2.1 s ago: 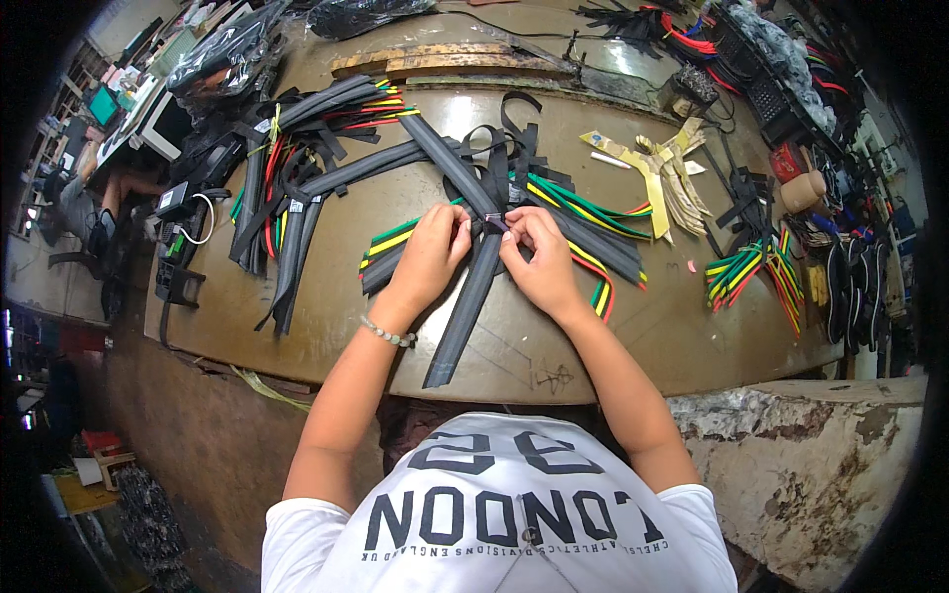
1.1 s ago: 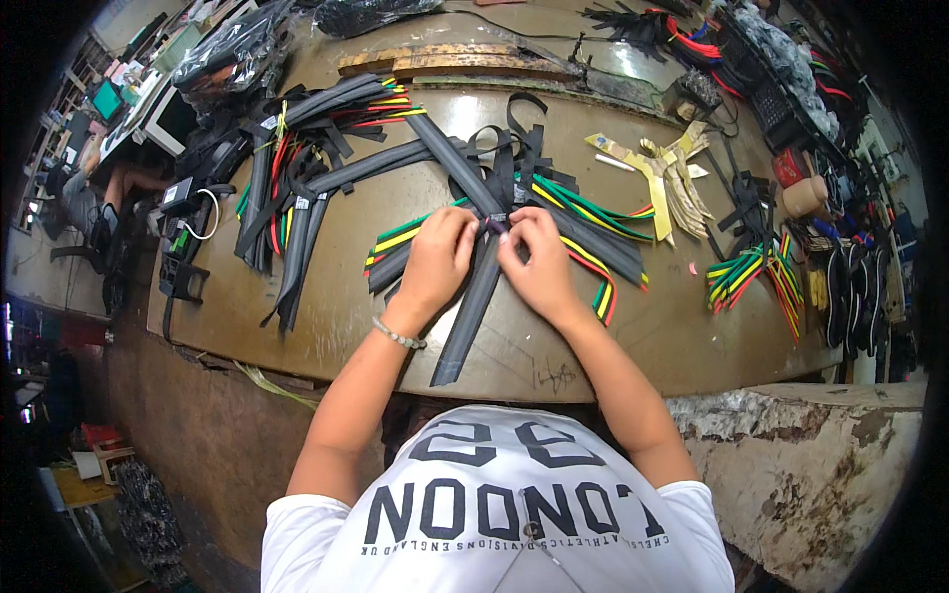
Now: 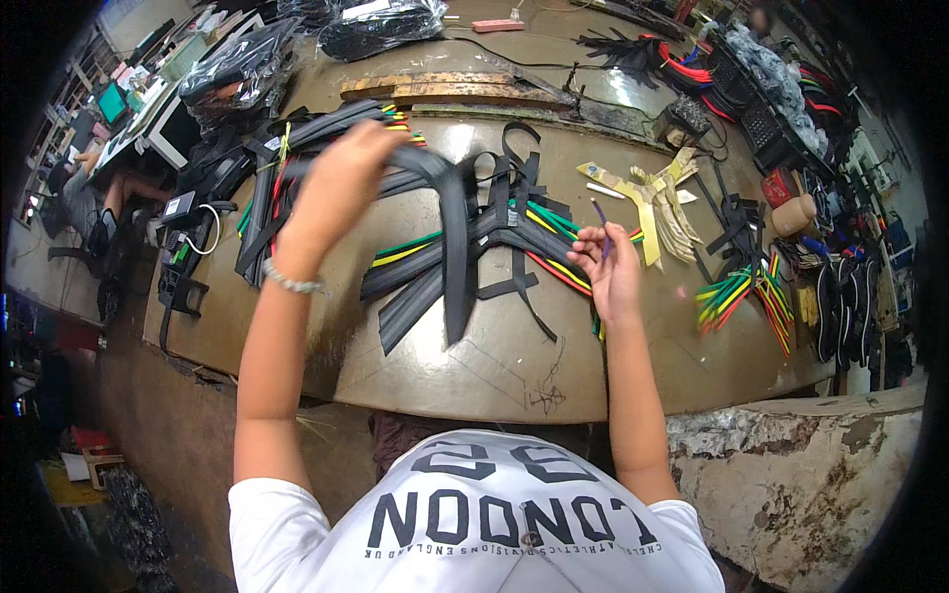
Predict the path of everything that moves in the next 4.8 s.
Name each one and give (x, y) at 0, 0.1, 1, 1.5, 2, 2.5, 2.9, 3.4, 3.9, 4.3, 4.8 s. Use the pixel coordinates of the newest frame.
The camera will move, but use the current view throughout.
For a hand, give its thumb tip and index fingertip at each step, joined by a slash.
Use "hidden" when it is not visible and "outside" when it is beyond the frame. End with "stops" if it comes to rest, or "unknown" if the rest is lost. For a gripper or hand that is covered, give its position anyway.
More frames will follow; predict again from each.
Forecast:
thin purple hand tool: (603, 230) (605, 230) (604, 259) (594, 232) (524, 271) (522, 272) (553, 253) (618, 242) (514, 261) (529, 260) (537, 264)
black V-shaped sandal strap: (408, 157) (304, 117) (271, 214) stops
black V-shaped sandal strap: (503, 224) (503, 224) (504, 282) (498, 286) (500, 288) (499, 287) (502, 286) (495, 268) (498, 271) (501, 271) (506, 278)
left hand: (378, 170)/(392, 147) (298, 148)/(314, 138) (485, 298)/(474, 268) (499, 282)/(501, 262) (485, 261)/(479, 262) (484, 258)/(477, 260) (472, 278)/(469, 290) (476, 288)/(472, 265) (490, 279)/(481, 272) (487, 275)/(484, 263) (505, 287)/(505, 268)
right hand: (612, 225)/(599, 230) (614, 224)/(601, 229) (611, 261)/(602, 265) (601, 243)/(594, 246) (530, 272)/(531, 277) (516, 283)/(527, 282) (559, 257)/(552, 261) (631, 251)/(619, 253) (515, 271)/(523, 271) (543, 256)/(538, 260) (540, 272)/(543, 272)

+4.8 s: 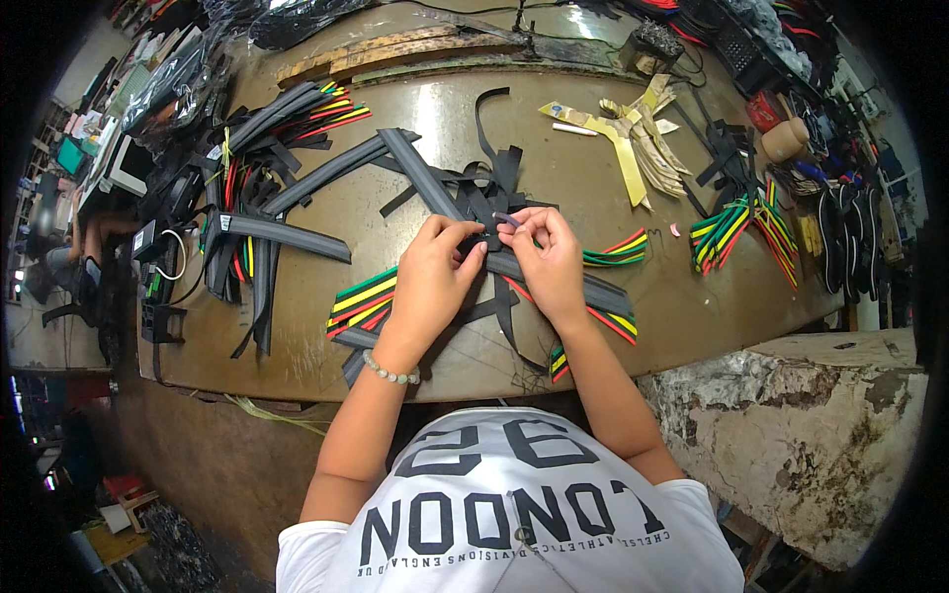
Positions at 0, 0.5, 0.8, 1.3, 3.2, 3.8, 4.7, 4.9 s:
thin purple hand tool: (509, 221) (496, 235) (581, 209) (586, 205) (525, 231) (499, 219) (478, 235) (548, 188)
black V-shaped sandal strap: (474, 242) (465, 241) (468, 240) (246, 145) (276, 190) stops
black V-shaped sandal strap: hidden hidden hidden (468, 251) (496, 234) (483, 234) (486, 239) (466, 230)
left hand: (477, 251)/(473, 230) (462, 265)/(442, 241) (474, 266)/(445, 244) (271, 168)/(276, 182) (489, 224)/(482, 207) (461, 198)/(456, 203) (494, 249)/(486, 235) (475, 250)/(461, 217)
right hand: (512, 229)/(516, 229) (498, 247)/(508, 245) (586, 199)/(577, 199) (597, 201)/(586, 202) (532, 209)/(526, 215) (500, 226)/(514, 231) (490, 215)/(489, 214) (546, 194)/(537, 196)

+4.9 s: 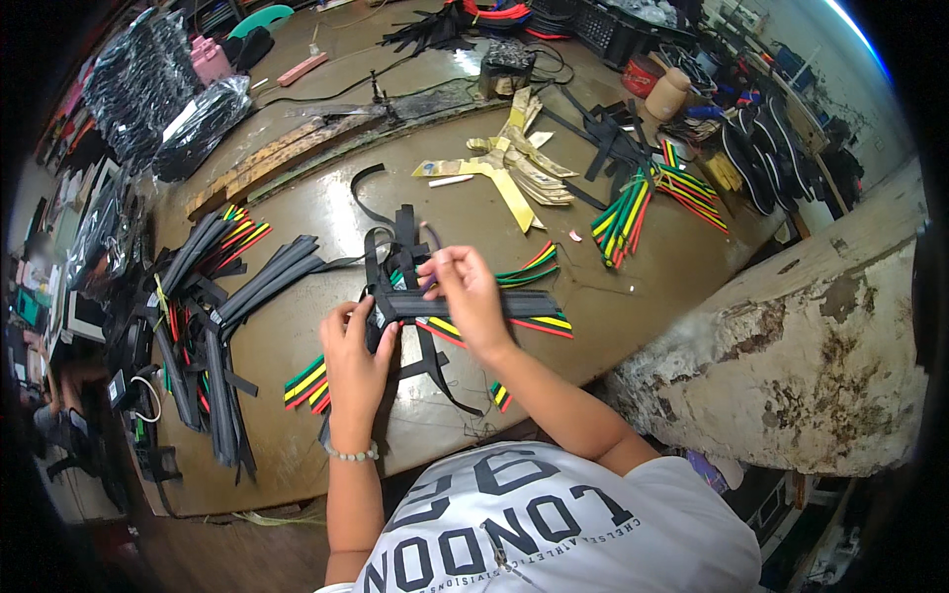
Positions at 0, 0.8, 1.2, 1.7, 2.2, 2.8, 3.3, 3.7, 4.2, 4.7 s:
thin purple hand tool: (436, 249) (398, 280) (393, 296) (399, 302) (393, 286) (392, 290) (428, 274) (408, 291) (426, 280) (419, 277)
black V-shaped sandal strap: (380, 311) (391, 309) (390, 313) (387, 314) (390, 312) (388, 314) (399, 304) stops
left hand: (393, 327)/(371, 302) (384, 314)/(373, 308) (373, 302)/(371, 306) (368, 308)/(366, 313) (374, 306)/(372, 311) (349, 303)/(351, 311) (406, 309)/(397, 304) (382, 306)/(379, 312) (418, 362)/(410, 367) (400, 310)/(392, 305)
right hand: (435, 256)/(430, 259) (405, 284)/(408, 285) (398, 303)/(406, 295) (398, 310)/(407, 308) (399, 297)/(407, 295) (404, 289)/(411, 291) (434, 262)/(439, 275) (418, 284)/(428, 293) (429, 266)/(431, 280) (430, 267)/(427, 282)

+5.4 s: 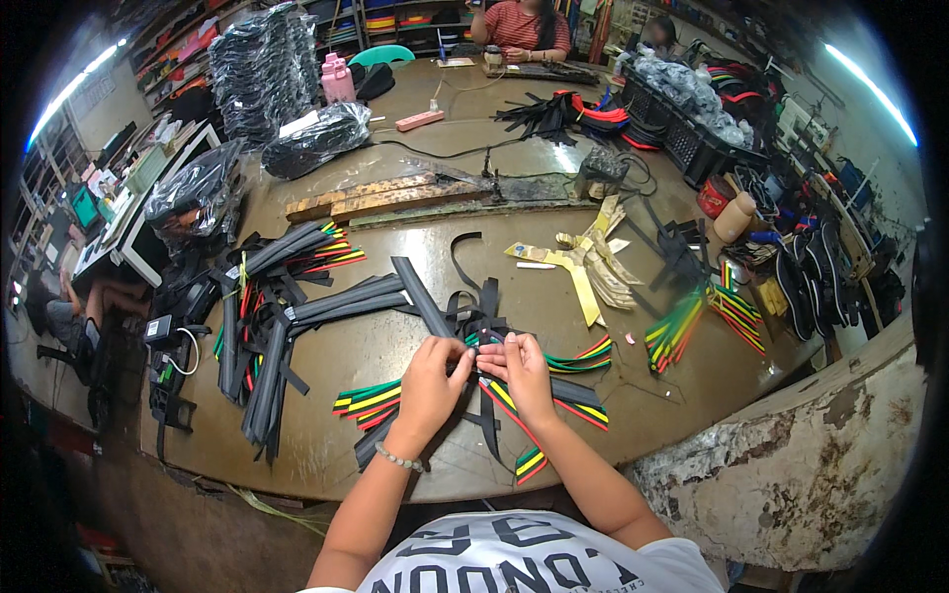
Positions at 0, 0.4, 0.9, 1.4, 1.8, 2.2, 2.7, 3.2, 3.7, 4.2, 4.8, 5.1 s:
thin purple hand tool: (500, 339) (499, 339) (486, 344) (478, 348) (534, 335) (530, 336) (489, 349) (481, 356) (470, 349) (512, 335) (489, 342) (480, 344)
black V-shaped sandal strap: (461, 353) (459, 349) (456, 358) (457, 358) (451, 355) (248, 322) stops
left hand: (463, 356)/(454, 356) (467, 350)/(454, 353) (446, 372)/(441, 351) (452, 375)/(445, 355) (410, 362)/(421, 346) (234, 330)/(229, 328) (448, 363)/(445, 352) (449, 359)/(444, 351) (446, 353)/(440, 350) (450, 392)/(443, 396) (458, 337)/(453, 337) (458, 338)/(455, 339)
right hand: (511, 333)/(500, 345) (514, 333)/(501, 346) (498, 341)/(499, 352) (488, 344)/(496, 357) (540, 321)/(526, 332) (535, 321)/(524, 332) (485, 345)/(490, 354) (478, 353)/(487, 358) (476, 349)/(485, 355) (527, 321)/(512, 335) (495, 337)/(496, 349) (488, 340)/(495, 352)

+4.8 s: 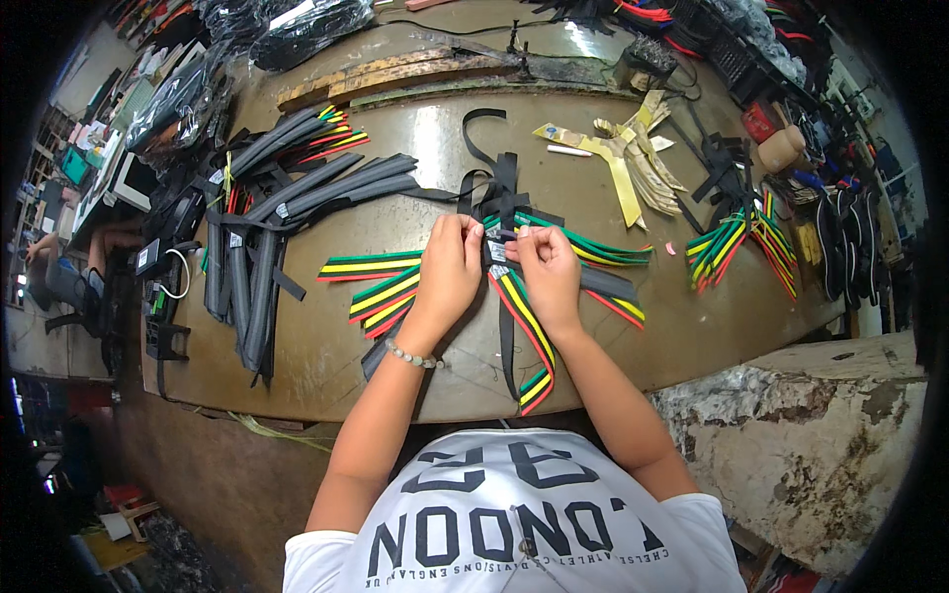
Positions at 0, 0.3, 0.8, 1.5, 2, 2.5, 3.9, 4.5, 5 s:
thin purple hand tool: (512, 234) (502, 237) (518, 223) (627, 216) (473, 237) (460, 244) (476, 238) (460, 254) (487, 244)
black V-shaped sandal strap: (488, 249) (488, 250) (486, 249) (469, 218) (460, 249) (456, 253) (454, 253) (453, 257) (461, 258)
left hand: (477, 228)/(470, 227) (476, 228)/(472, 230) (424, 207)/(431, 213) (450, 247)/(445, 232) (452, 252)/(442, 250) (438, 249)/(433, 256) (457, 281)/(447, 271) (432, 262)/(428, 266) (464, 297)/(446, 277)
right hand: (519, 229)/(520, 243) (511, 232)/(518, 247) (529, 220)/(524, 235) (652, 194)/(634, 194) (482, 229)/(485, 245) (468, 242)/(481, 251) (483, 233)/(485, 247) (464, 251)/(477, 258) (499, 239)/(505, 251)

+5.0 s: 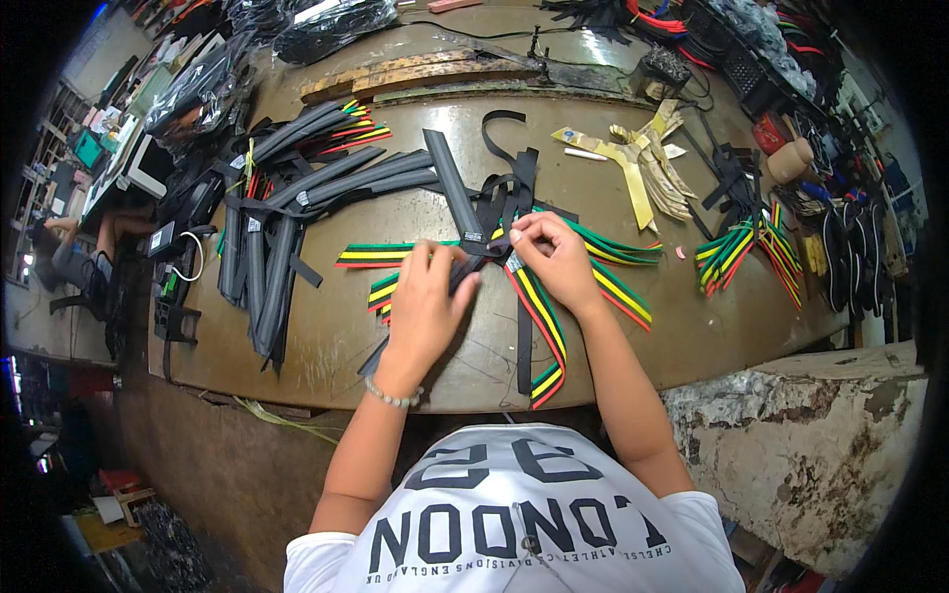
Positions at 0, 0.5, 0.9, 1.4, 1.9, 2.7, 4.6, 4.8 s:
thin purple hand tool: (504, 240) (577, 199) (556, 205) (539, 212) (539, 215) (531, 216) (527, 212) (513, 218)
black V-shaped sandal strap: (479, 252) (326, 167) (261, 226) (272, 215) stops
green, yellow and red striped sandal strap: (517, 222) (517, 222) (517, 222) (516, 223) (502, 230) (495, 243) (495, 233) (489, 235)
left hand: (480, 290)/(464, 270) (310, 194)/(312, 176) (286, 241)/(257, 233) (506, 241)/(501, 216) (504, 239)/(498, 228) (505, 314)/(494, 314) (492, 249)/(485, 255) (464, 221)/(462, 215)
right hand: (516, 236)/(521, 248) (590, 195)/(577, 210) (571, 198)/(561, 216) (554, 206)/(546, 219) (551, 208)/(544, 223) (544, 209)/(540, 226) (536, 210)/(534, 223) (521, 214)/(525, 226)

